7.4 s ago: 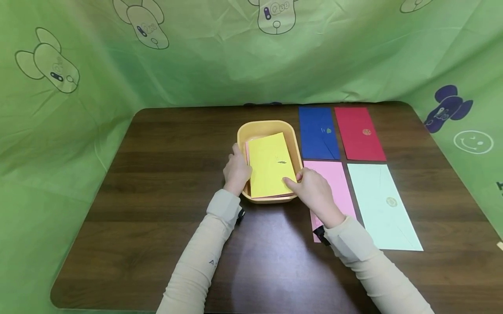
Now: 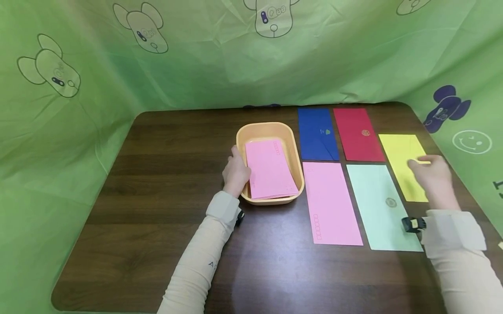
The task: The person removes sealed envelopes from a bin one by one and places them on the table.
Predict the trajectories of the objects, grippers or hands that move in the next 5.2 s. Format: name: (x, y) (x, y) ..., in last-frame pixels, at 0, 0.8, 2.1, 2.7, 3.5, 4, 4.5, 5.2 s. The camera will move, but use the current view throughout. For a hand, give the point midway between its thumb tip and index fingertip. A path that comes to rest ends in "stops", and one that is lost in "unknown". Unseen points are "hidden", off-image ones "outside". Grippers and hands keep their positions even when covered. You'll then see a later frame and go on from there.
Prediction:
pink envelope: (270, 168) (270, 168) (270, 168) (272, 168) (273, 163) (274, 160) (259, 144) (216, 125)
left hand: (245, 157) (245, 157) (246, 148) (270, 187) (265, 174) (265, 172) (239, 152) (201, 144)
right hand: (417, 158) (306, 166) (306, 168) (305, 167) (307, 169) (307, 170) stops

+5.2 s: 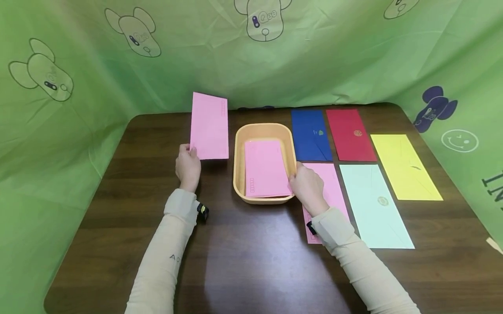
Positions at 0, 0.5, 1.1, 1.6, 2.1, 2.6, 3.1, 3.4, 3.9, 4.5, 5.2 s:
pink envelope: (210, 127) (213, 139) (215, 141) (218, 140) stops
left hand: (196, 147) (201, 152) (209, 157) (211, 156) (211, 156) (211, 156) (208, 153) (209, 147) (247, 160) (259, 185) (259, 181)

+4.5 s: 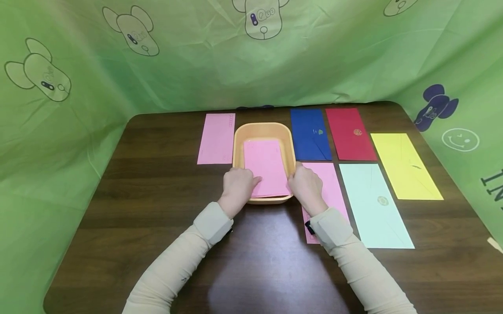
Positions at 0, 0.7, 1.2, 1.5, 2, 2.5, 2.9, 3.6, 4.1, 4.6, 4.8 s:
pink envelope: (265, 168) (267, 167) (266, 163) (266, 160) (265, 161) (261, 151) (220, 128) (179, 137) (181, 145) stops
left hand: (258, 185) (258, 181) (255, 168) (253, 166) (255, 167) (244, 161) (200, 142) (163, 151) (164, 158) (170, 163) (173, 163)

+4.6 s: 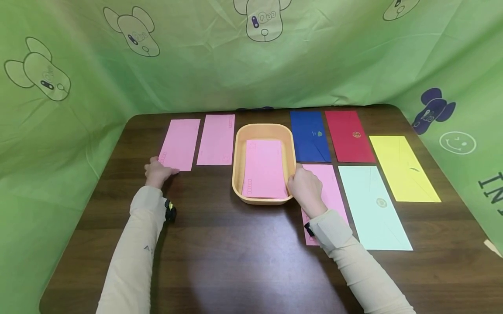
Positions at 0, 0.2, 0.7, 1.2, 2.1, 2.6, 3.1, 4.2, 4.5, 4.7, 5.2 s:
pink envelope: (264, 168) (264, 168) (264, 168) (264, 168) (264, 168) (264, 168) (265, 168) (267, 167) (266, 166) (264, 164) (244, 163)
left hand: (170, 164) (172, 164) (173, 163) (173, 162) (190, 148) (240, 154) (262, 178) (261, 175) (257, 165) (253, 160) (232, 166)

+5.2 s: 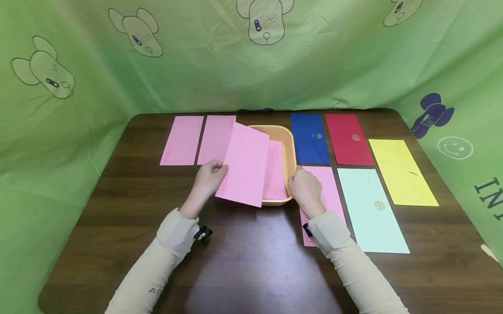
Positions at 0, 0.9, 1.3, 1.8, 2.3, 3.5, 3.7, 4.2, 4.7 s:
pink envelope: (244, 164) (214, 180) (204, 191) (207, 205) stops
left hand: (232, 166) (199, 190) (189, 202) (192, 216) (192, 214) (215, 181) (232, 169) (263, 174) (263, 179)

